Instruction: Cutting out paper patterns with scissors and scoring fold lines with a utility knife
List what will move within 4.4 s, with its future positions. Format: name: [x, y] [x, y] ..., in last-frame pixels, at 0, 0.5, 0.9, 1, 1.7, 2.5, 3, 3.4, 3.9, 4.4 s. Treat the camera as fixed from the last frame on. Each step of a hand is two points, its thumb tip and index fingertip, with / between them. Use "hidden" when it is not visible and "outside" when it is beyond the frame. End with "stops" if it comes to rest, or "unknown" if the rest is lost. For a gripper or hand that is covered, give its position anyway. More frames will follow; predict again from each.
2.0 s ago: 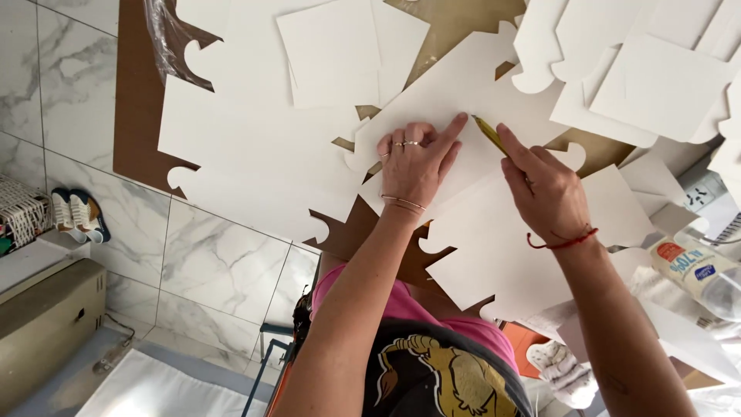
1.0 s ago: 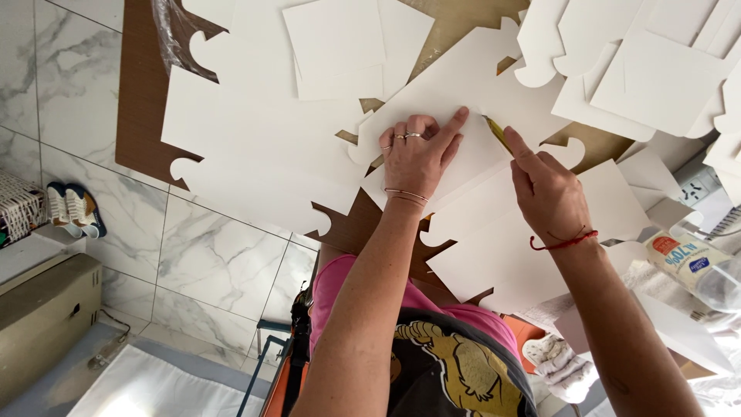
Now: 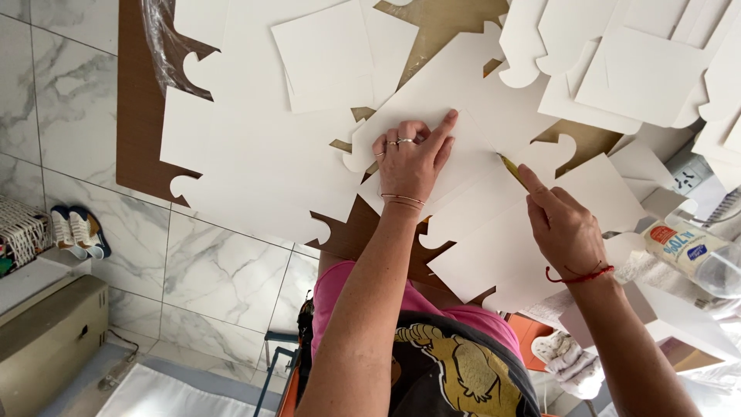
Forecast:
yellow utility knife: [513, 170] [518, 174] [554, 219] [531, 221] [489, 192] [490, 187] stops
left hand: [449, 137]/[453, 115] [446, 133]/[458, 116] [447, 173]/[454, 123] [450, 175]/[466, 132] [449, 172]/[481, 142] stops
right hand: [536, 201]/[522, 174] [539, 204]/[525, 178] [534, 237]/[559, 214] [516, 237]/[544, 217] [465, 209]/[500, 192] [464, 207]/[499, 189] [464, 207]/[497, 189] stops

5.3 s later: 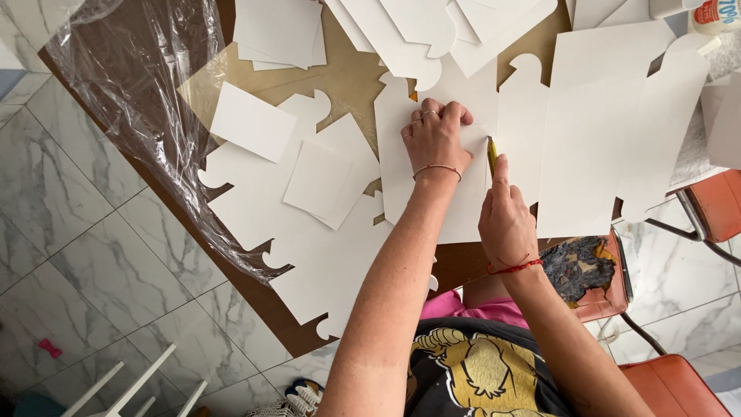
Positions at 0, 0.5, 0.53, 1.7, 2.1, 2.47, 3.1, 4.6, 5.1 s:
yellow utility knife: [492, 159] [492, 180] [493, 184] [525, 97] [522, 97] [520, 100] [537, 175] [491, 200] [486, 208]
large white die-cut box template: [537, 144] [537, 144] [537, 144] [539, 145] [538, 141] [541, 136] [532, 127] stops
left hand: [458, 150]/[459, 125] [460, 151]/[459, 126] [461, 153]/[458, 126] [475, 150]/[467, 137] [481, 141]/[474, 137] [480, 146]/[472, 147] [482, 154]/[477, 132] [469, 177]/[474, 140] [470, 178]/[474, 141]
right hand: [492, 193]/[499, 158] [491, 213]/[499, 179] [491, 214]/[500, 180] [522, 108]/[517, 119] [520, 108]/[515, 119] [518, 110]/[515, 120] [546, 197]/[531, 164] [519, 211]/[492, 195] [515, 215]/[490, 202]

